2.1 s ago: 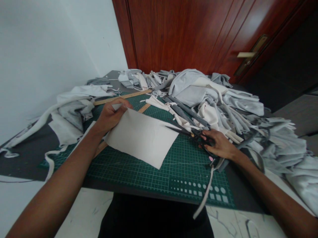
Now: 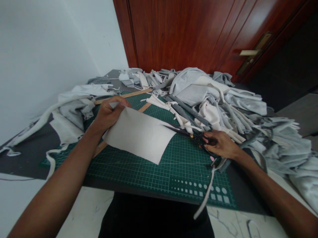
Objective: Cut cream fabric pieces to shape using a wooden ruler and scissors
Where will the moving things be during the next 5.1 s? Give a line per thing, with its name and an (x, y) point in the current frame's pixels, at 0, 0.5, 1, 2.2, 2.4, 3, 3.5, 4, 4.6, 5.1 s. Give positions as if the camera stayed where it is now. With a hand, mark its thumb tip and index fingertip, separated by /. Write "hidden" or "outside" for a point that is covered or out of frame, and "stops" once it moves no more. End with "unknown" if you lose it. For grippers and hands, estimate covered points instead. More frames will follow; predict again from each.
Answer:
black tailor scissors: (192, 136) (192, 136) (191, 135) (191, 135) (196, 130) (196, 133) (195, 135) stops

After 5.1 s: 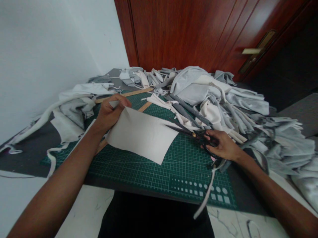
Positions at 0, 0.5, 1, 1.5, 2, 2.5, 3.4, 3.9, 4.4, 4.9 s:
black tailor scissors: (194, 135) (196, 135) (195, 136) (195, 137) (194, 137) (194, 137) (193, 137) (193, 137) (193, 137) (198, 130)
right hand: (203, 145)/(209, 143) (198, 149)/(206, 141) (199, 147)/(207, 142) (204, 146)/(208, 143) (204, 146)/(210, 145) (204, 147)/(212, 146) stops

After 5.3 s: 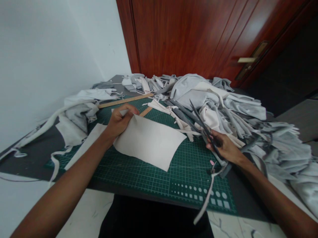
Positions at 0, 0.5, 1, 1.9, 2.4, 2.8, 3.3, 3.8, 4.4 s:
cream fabric panel: (150, 141) (155, 148) (154, 147) (153, 147) stops
black tailor scissors: (206, 131) (198, 139) (197, 141) (196, 142) (195, 141) (197, 140) (195, 141) stops
left hand: (136, 111)/(134, 117) (144, 117)/(142, 123) (143, 117)/(140, 124) (143, 117)/(138, 123) stops

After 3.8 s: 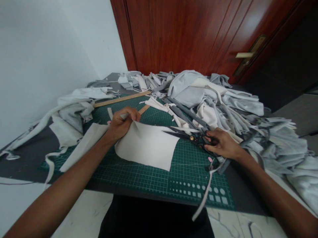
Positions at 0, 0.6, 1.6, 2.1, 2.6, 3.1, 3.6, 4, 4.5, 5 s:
cream fabric panel: (148, 145) (148, 144) (149, 144) (151, 145) (156, 154) (164, 157) (172, 169) (174, 172) stops
black tailor scissors: (192, 138) (192, 137) (193, 135) (196, 138) (193, 139) (194, 137) (187, 139) (185, 138) stops
left hand: (138, 116)/(133, 122) (138, 116)/(132, 122) (138, 115)/(131, 121) (138, 115)/(133, 121) (145, 122)/(141, 130) (154, 124)/(155, 125) (164, 132)/(167, 131) (164, 134)/(168, 135) stops
right hand: (203, 145)/(211, 144) (202, 145)/(211, 145) (203, 142)/(213, 146) (205, 146)/(210, 143) (204, 145)/(211, 142) (203, 144)/(210, 142) (197, 146)/(204, 144) stops

